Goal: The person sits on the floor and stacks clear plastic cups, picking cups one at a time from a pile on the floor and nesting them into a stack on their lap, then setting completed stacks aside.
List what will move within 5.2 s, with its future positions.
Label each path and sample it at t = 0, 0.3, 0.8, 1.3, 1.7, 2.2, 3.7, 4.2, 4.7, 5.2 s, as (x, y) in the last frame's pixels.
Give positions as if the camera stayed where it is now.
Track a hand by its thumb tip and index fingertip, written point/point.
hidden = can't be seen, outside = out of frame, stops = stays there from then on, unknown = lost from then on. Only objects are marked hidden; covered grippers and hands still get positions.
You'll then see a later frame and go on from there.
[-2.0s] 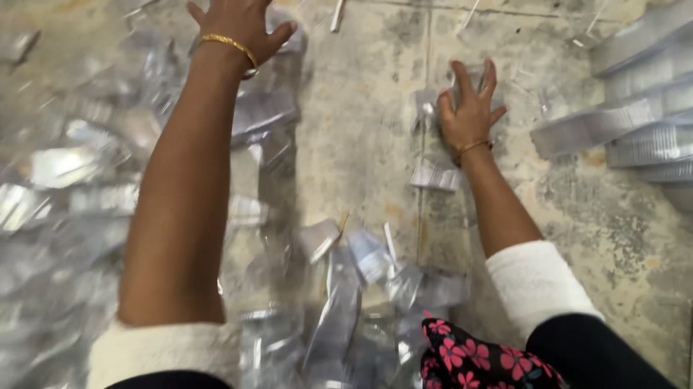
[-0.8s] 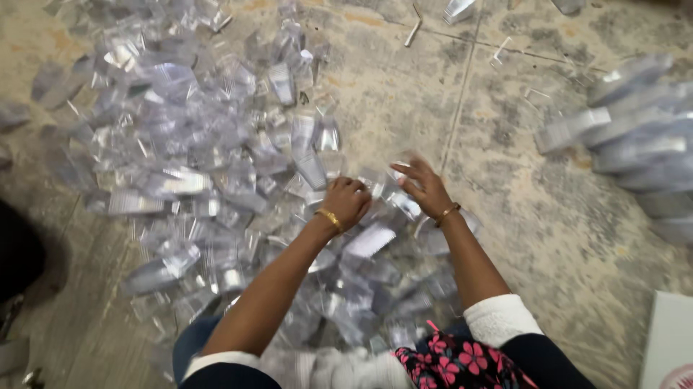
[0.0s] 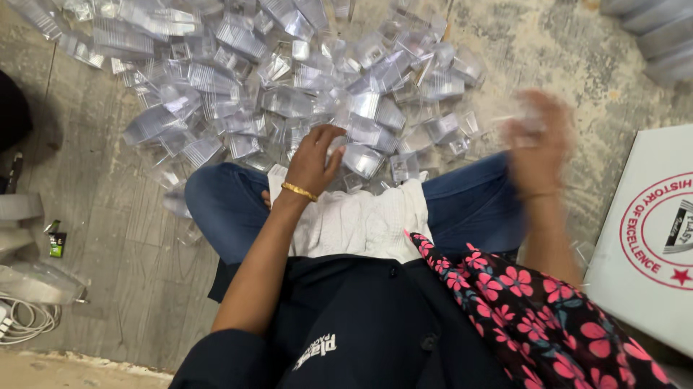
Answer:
stack of clear plastic cups: (370, 134) (370, 134) (370, 134) (370, 134) (364, 134) (372, 122) (362, 179) (330, 160) (374, 181) (360, 175)
clear plastic cup: (518, 124) (579, 251) (579, 251) (579, 251) hidden hidden hidden hidden hidden hidden
clear plastic cup: hidden hidden hidden hidden hidden hidden (392, 172) (582, 266) hidden hidden
left hand: (341, 151)/(343, 134) (331, 158)/(334, 141) (316, 148)/(308, 120) (320, 150)/(312, 120) (324, 151)/(315, 120) (358, 160)/(347, 118) (371, 201)/(369, 155) (346, 174)/(343, 134) (371, 186)/(373, 158) (348, 152)/(369, 159)
right hand: (508, 138)/(522, 112) (595, 254)/(620, 246) (427, 139)/(428, 123) (417, 137)/(415, 129) (388, 127)/(386, 121) (388, 136)/(382, 126) (394, 195)/(390, 152) (583, 262)/(615, 248) (380, 194)/(374, 162) (453, 114)/(462, 108)

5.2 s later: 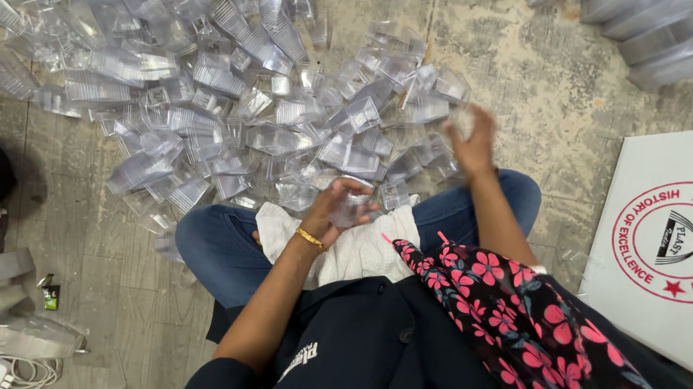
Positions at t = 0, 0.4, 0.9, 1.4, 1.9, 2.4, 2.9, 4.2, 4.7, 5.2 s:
stack of clear plastic cups: (349, 210) (335, 200) (328, 195) (337, 211) (344, 225) (366, 227) (376, 242) (356, 252) (341, 231) (344, 212)
short stack of clear cups: (428, 110) (422, 93) (411, 118) (346, 215) hidden hidden hidden hidden hidden hidden
left hand: (336, 184)/(357, 186) (320, 176)/(341, 179) (312, 164)/(335, 170) (331, 202)/(343, 175) (335, 213)/(352, 187) (357, 218)/(376, 196) (369, 233)/(380, 220) (357, 224)/(368, 199) (345, 200)/(354, 196) (362, 228)/(345, 180)
right hand: (439, 131)/(448, 121) (435, 105)/(437, 83) (411, 130)/(429, 107) (378, 209)/(368, 198) (437, 187)/(436, 180) (518, 236)/(533, 207) (393, 261)/(379, 212) (372, 267)/(351, 215) (397, 244)/(393, 187) (399, 231)/(404, 181)

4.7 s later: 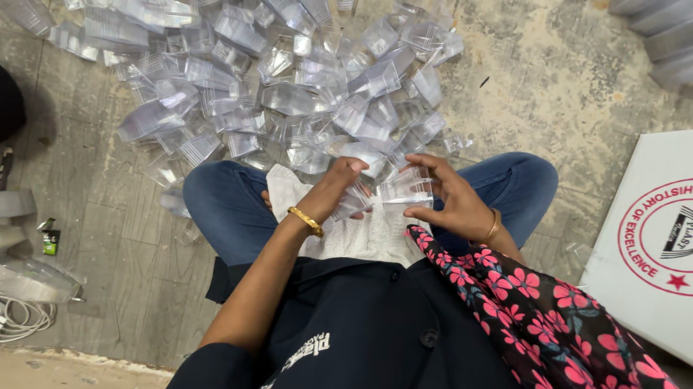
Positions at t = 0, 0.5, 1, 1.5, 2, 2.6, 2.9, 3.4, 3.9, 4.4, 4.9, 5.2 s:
stack of clear plastic cups: (352, 198) (359, 173) (329, 175) (328, 175) (271, 162) (280, 118) (330, 165) (346, 169) (358, 170) (382, 193) (391, 199) (378, 191)
clear plastic cup: (406, 190) (409, 185) (395, 177) (387, 186) (387, 185) (385, 186) (386, 186) (395, 186) (407, 238) hidden hidden hidden
left hand: (358, 168)/(366, 167) (374, 196)/(362, 144) (352, 185)/(324, 149) (352, 186)/(324, 151) (301, 156)/(264, 136) (311, 126)/(269, 84) (354, 177)/(331, 138) (367, 184)/(348, 143) (375, 187)/(360, 141) (398, 222)/(397, 155) (404, 222)/(405, 173) (367, 164)/(387, 165)
right hand: (407, 215)/(408, 157) (408, 205)/(419, 156) (395, 184)/(400, 161) (384, 200)/(388, 168) (384, 199)/(390, 169) (384, 201)/(389, 172) (383, 201)/(389, 172) (395, 202)/(405, 171) (411, 243)/(408, 211) (400, 219)/(403, 152) (401, 228)/(411, 161) (404, 210)/(402, 183)

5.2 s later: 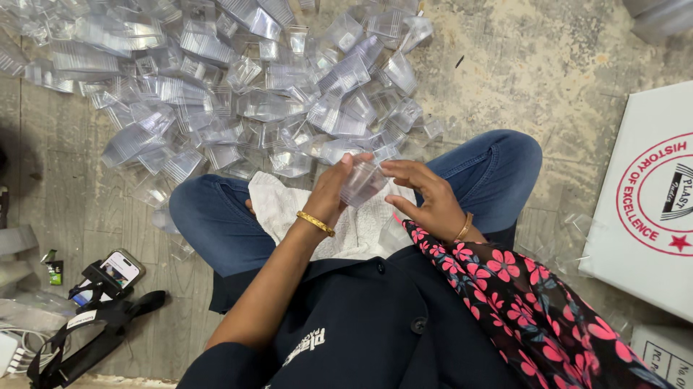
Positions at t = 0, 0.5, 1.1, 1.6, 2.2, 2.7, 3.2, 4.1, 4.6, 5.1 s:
stack of clear plastic cups: (363, 184) (363, 187) (383, 157) (370, 160) (358, 176) (364, 176) (344, 186) (307, 188) (298, 167) (312, 162)
clear plastic cup: hidden hidden hidden hidden hidden hidden hidden (380, 82) (315, 104) (324, 123)
left hand: (347, 158)/(369, 157) (346, 163)/(372, 168) (124, 210)/(125, 216) (375, 183)/(372, 129) (339, 154)/(362, 146) (347, 162)/(357, 145) (360, 188)/(353, 167) (312, 166)/(307, 166) (294, 166)/(288, 137) (305, 161)/(298, 137)
right hand: (389, 200)/(383, 173) (387, 197)/(380, 181) (403, 176)/(398, 166) (394, 175)/(388, 165) (384, 186)/(381, 169) (384, 188)/(380, 160) (389, 160)/(382, 150) (371, 92)/(385, 59) (316, 101)/(322, 99) (337, 117)/(342, 114)

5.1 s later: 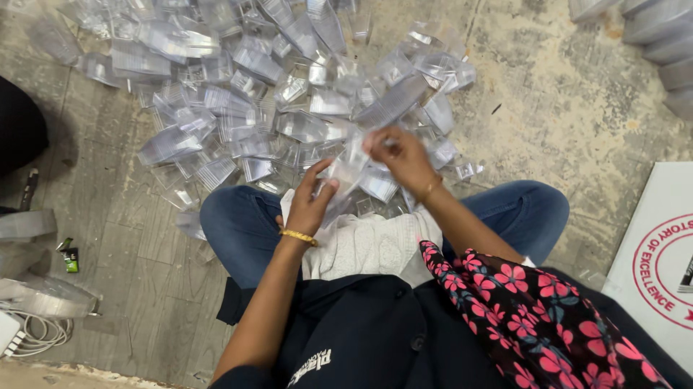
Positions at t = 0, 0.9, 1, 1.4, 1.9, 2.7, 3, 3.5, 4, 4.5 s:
stack of clear plastic cups: (339, 186) (355, 222) (349, 225) (331, 219) (357, 214) (356, 232) (340, 220) (345, 212) (364, 209) (372, 214)
clear plastic cup: hidden hidden hidden (387, 140) (392, 180) (385, 210) hidden hidden hidden hidden
clear plastic cup: hidden hidden hidden hidden hidden hidden hidden hidden (431, 189) (413, 191)
left hand: (334, 184)/(329, 161) (357, 203)/(368, 190) (349, 196)/(362, 195) (337, 194)/(338, 188) (364, 194)/(368, 185) (370, 214)/(359, 201) (344, 202)/(351, 189) (343, 189)/(352, 178) (365, 195)/(370, 181) (381, 203)/(384, 181)
right hand: (370, 148)/(374, 144) (385, 217)/(377, 209) (379, 203)/(374, 196) (391, 131)/(392, 128) (405, 168)/(402, 168) (398, 199)/(393, 195) (365, 168)/(366, 156) (397, 186)/(384, 172) (442, 185)/(445, 175) (425, 185)/(422, 181)

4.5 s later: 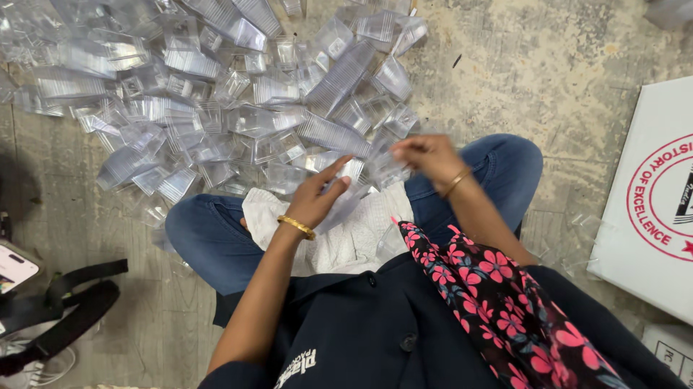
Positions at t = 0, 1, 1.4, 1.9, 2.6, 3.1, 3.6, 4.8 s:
stack of clear plastic cups: (341, 194) (335, 191) (334, 191) (337, 191) (337, 192) (353, 219) (331, 212) (345, 203)
clear plastic cup: hidden (397, 127) (394, 134) (406, 133) (395, 145) (373, 194) hidden hidden
clear plastic cup: hidden hidden hidden hidden hidden (392, 143) (394, 135) (372, 166)
left hand: (347, 182)/(348, 158) (340, 172)/(344, 154) (338, 174)/(340, 155) (341, 175)/(342, 155) (342, 179)/(344, 158) (356, 201)/(365, 185) (328, 173)/(333, 180) (353, 179)/(358, 152)
right hand: (397, 154)/(394, 150) (385, 150)/(393, 132) (391, 148)/(400, 120) (407, 145)/(422, 115) (412, 151)/(406, 136) (388, 182)/(380, 175) (411, 128)/(408, 126) (384, 155)/(380, 151)

